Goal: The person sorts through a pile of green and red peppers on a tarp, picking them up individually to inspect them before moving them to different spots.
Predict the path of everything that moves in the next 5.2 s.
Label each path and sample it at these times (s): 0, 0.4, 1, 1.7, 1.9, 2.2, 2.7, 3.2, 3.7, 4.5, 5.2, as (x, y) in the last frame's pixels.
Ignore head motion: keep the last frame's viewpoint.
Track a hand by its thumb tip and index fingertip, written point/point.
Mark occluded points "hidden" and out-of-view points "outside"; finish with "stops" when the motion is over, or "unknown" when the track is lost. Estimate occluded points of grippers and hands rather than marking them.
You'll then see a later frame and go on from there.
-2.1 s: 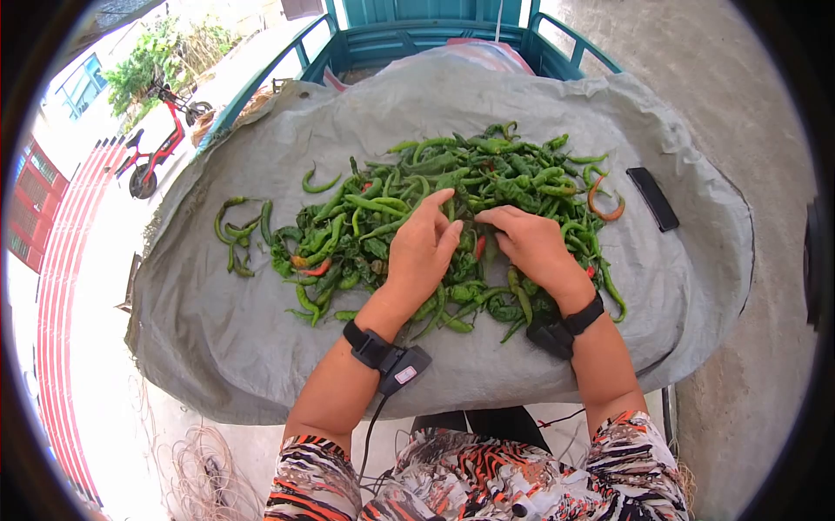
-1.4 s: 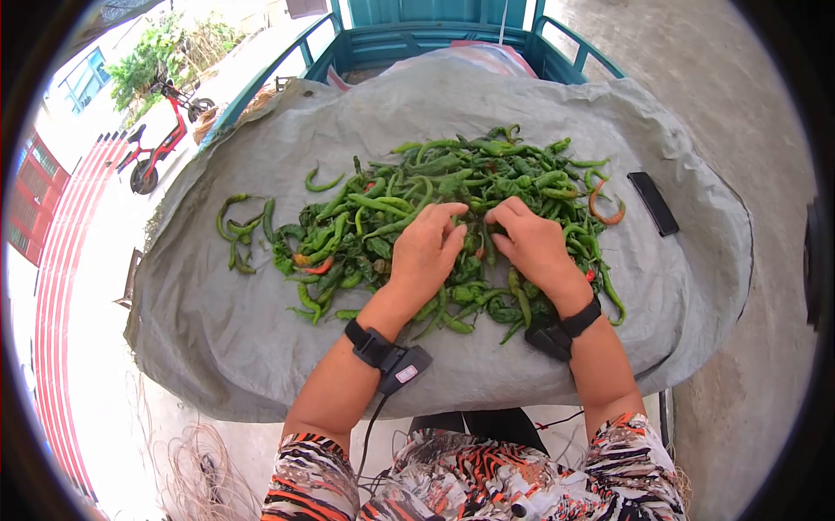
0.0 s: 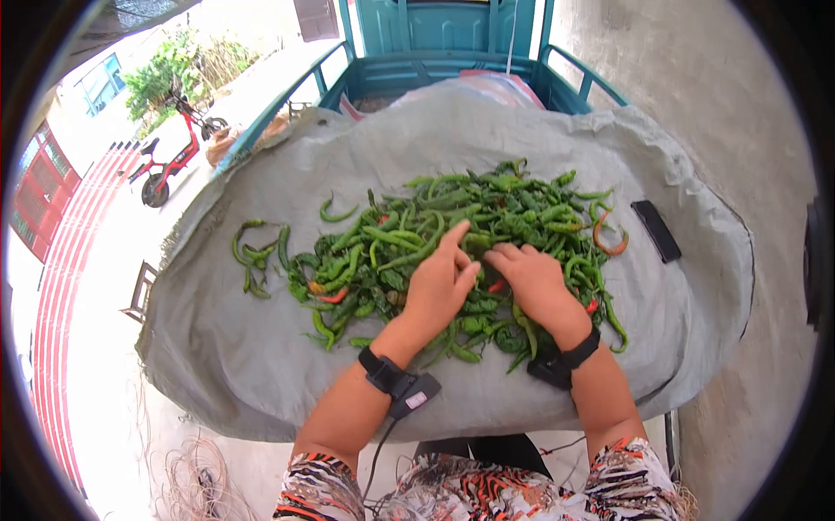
wrinkled dark green pepper: hidden hidden (544, 230) (558, 223) (551, 227) (556, 219) (525, 246) hidden hidden hidden hidden
curved light green pepper: hidden hidden hidden hidden hidden hidden hidden hidden hidden (554, 259) (482, 213)
left hand: (473, 269)/(461, 223) (474, 271)/(471, 232) (474, 269)/(472, 237) (431, 229)/(437, 227) (456, 244)/(459, 245) (445, 236)/(448, 227) (479, 264)/(479, 266) (484, 269)/(479, 244) (486, 270)/(482, 250) (485, 274)/(484, 260) (480, 263)/(466, 222)
right hand: (508, 275)/(493, 257) (510, 282)/(501, 267) (538, 242)/(541, 222) (560, 238)/(547, 220) (553, 241)/(540, 223) (554, 230)/(549, 216) (518, 256)/(518, 233) (577, 268)/(587, 244) (543, 300)/(556, 267) (560, 284)/(565, 261) (486, 253)/(484, 231)

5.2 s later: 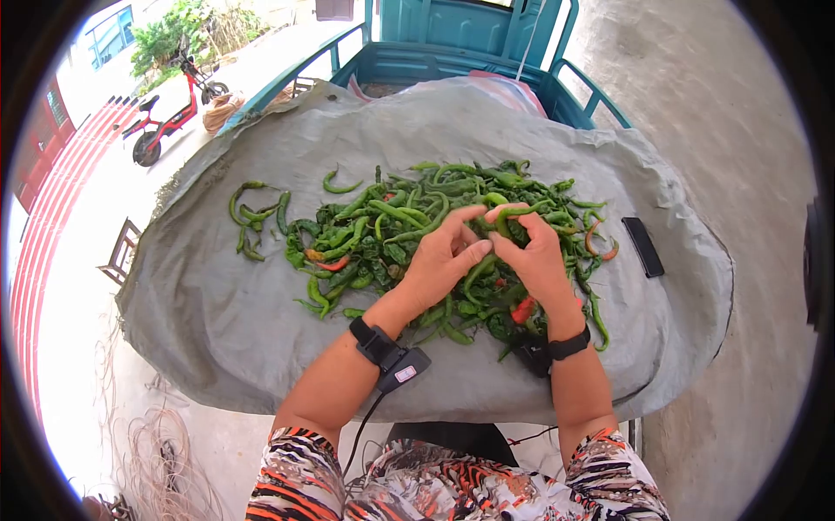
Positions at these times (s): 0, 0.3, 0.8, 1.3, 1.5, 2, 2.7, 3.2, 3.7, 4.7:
long curved green pepper: (478, 271) (504, 237) (470, 203) (462, 197) (462, 197) (462, 197) hidden hidden hidden hidden
wavy green pepper: hidden hidden (560, 251) (488, 247) (491, 235) hidden hidden hidden hidden hidden
curved light green pepper: (496, 199) (525, 191) (542, 201) (497, 222) (537, 197) (501, 242) (461, 194) (464, 203) stops
hooked green pepper: (511, 214) (568, 205) (592, 210) (543, 227) (575, 212) (545, 221) (557, 213) (501, 261) (488, 238) hidden
left hand: (487, 247)/(476, 207) (491, 265)/(487, 241) (480, 231)/(461, 195) (461, 218)/(471, 222) (453, 211)/(458, 200) (487, 248)/(485, 241) (465, 221)/(458, 208) (491, 264)/(489, 248) (471, 233)/(470, 229) (452, 215)/(448, 222)
right hand: (494, 237)/(494, 216) (533, 216)/(538, 201) (561, 218)/(564, 204) (515, 250)/(509, 242) (546, 218)/(541, 209) (532, 248)/(511, 232) (526, 230)/(523, 223) (488, 269)/(491, 238) (499, 246)/(496, 235) (524, 230)/(529, 247)

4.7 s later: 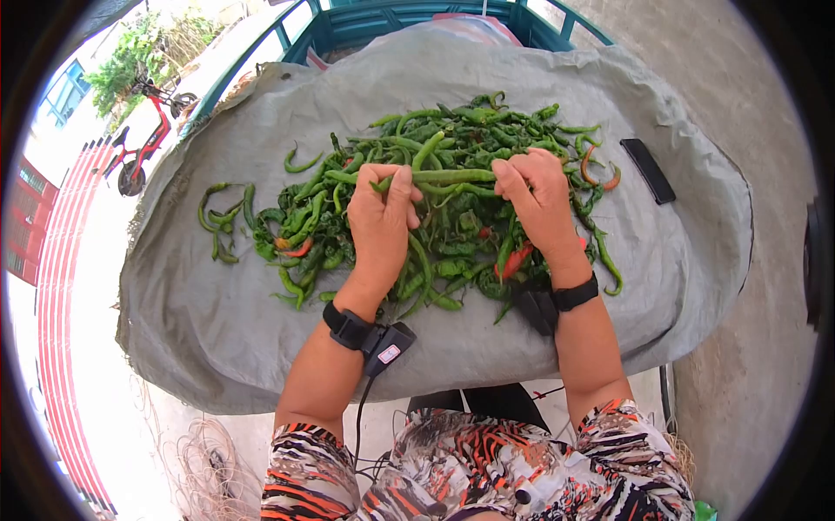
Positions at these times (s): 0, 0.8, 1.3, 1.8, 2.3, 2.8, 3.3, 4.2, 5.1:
long straight green pepper: (451, 176) (479, 193) hidden hidden hidden hidden hidden hidden hidden
stubby dark green pepper: hidden hidden (491, 180) (441, 171) (441, 171) hidden hidden hidden hidden
short green pepper: hidden hidden hidden hidden (483, 216) (460, 192) hidden hidden hidden
long yellow-green pepper: (608, 263) (608, 263) (608, 263) (608, 263) (608, 263) (611, 248) (613, 235) (519, 205) (409, 212)
curled orange pepper: (596, 182) (596, 182) (596, 182) (596, 182) (596, 182) (596, 182) (596, 182) (601, 171) (587, 140)
left hand: (404, 170)/(405, 178) (442, 202)/(424, 144) (473, 230)/(474, 173) (455, 199)/(434, 156) (471, 234)/(483, 201) (468, 221)/(472, 200) (500, 206)/(503, 177) (520, 152)/(519, 179) (545, 192)/(542, 180)
right hand: (495, 170)/(507, 189) (536, 237)/(521, 225) (523, 180)/(508, 170) (503, 259)/(491, 248) (510, 240)/(510, 229) (569, 215)/(570, 205) (617, 259)/(618, 244) (578, 204)/(588, 170) (602, 206)/(601, 186)

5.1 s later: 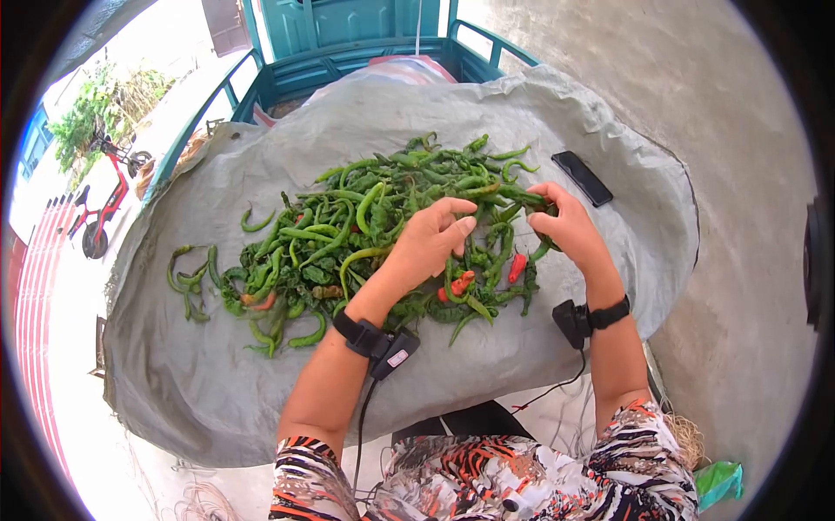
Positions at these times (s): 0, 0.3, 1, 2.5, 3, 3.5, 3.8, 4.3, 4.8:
curled orange pepper: (504, 167) (490, 154) (446, 155) (467, 161) (468, 165) (485, 158) (465, 176) hidden hidden
large dark green pepper: (519, 197) (463, 168) (412, 202) hidden hidden hidden hidden hidden hidden
slender green pepper: hidden hidden hidden (451, 196) (437, 207) hidden hidden hidden hidden
left hand: (473, 221)/(472, 210) (410, 156)/(452, 171) (384, 162)/(395, 177) (448, 205)/(438, 179) (384, 174)/(399, 174) (461, 192)/(451, 181) (448, 186)/(435, 173) (502, 240)/(499, 226) (489, 203)/(471, 194)
right hand: (531, 222)/(530, 204) (496, 207)/(489, 173) (452, 219)/(431, 204) (461, 212)/(460, 189) (471, 201)/(468, 185) (508, 175)/(505, 162) (521, 167)/(516, 160) (555, 168)/(521, 164) (572, 174)/(539, 159)

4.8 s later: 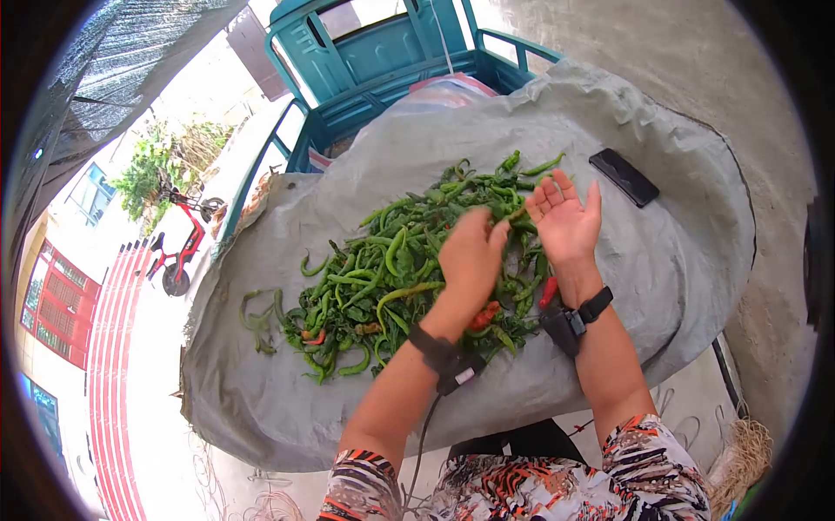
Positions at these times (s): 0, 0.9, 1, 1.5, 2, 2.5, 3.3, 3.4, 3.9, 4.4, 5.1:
short red pepper: (548, 290) (556, 281) (555, 281) (498, 247) (476, 246) (487, 242) hidden hidden hidden (519, 193) (519, 193)
crinkled dark green pepper: hidden hidden hidden (486, 238) (458, 240) (449, 243) (469, 245) (468, 243) (491, 213) (547, 235) hidden
thin green pepper: hidden hidden hidden hidden (477, 276) (469, 271) (472, 284) (471, 283) (474, 271) (441, 250) (436, 258)
left hand: (507, 231)/(490, 224) (553, 317)/(564, 290) (553, 316)/(563, 293) (494, 246)/(479, 230) (462, 247)/(455, 231) (452, 242)/(452, 232) (475, 247)/(471, 234) (473, 249)/(469, 237) (468, 246)/(467, 227) (419, 237)/(416, 218) (414, 235)/(430, 218)
right hand: (595, 181)/(555, 173) (597, 176)/(573, 168) (597, 176)/(573, 167) (553, 178)/(530, 182) (492, 222)/(490, 228) (506, 209)/(504, 221) (501, 209)/(496, 212) (506, 206)/(500, 208) (515, 199)/(504, 198) (470, 269)/(477, 276) (499, 214)/(500, 217)

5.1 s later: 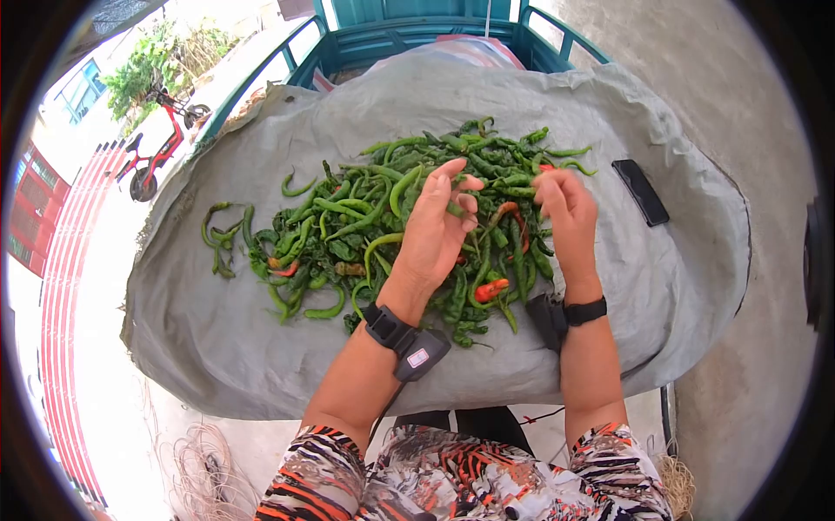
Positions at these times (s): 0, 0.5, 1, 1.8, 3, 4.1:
thin green pepper: (457, 208) (500, 195) hidden hidden hidden hidden
long curved red-green pepper: (514, 212) (514, 212) (514, 212) (514, 212) (500, 190) (524, 224)
left hand: (441, 175)/(460, 163) (479, 193)/(477, 161) (520, 268)/(533, 224) (509, 241)/(507, 201) (441, 180)/(453, 179) (473, 199)/(474, 197)
right hand: (540, 182)/(536, 187) (519, 199)/(520, 211) (571, 168)/(560, 166) (584, 170)/(559, 184) (503, 212)/(503, 180) (565, 174)/(553, 189)

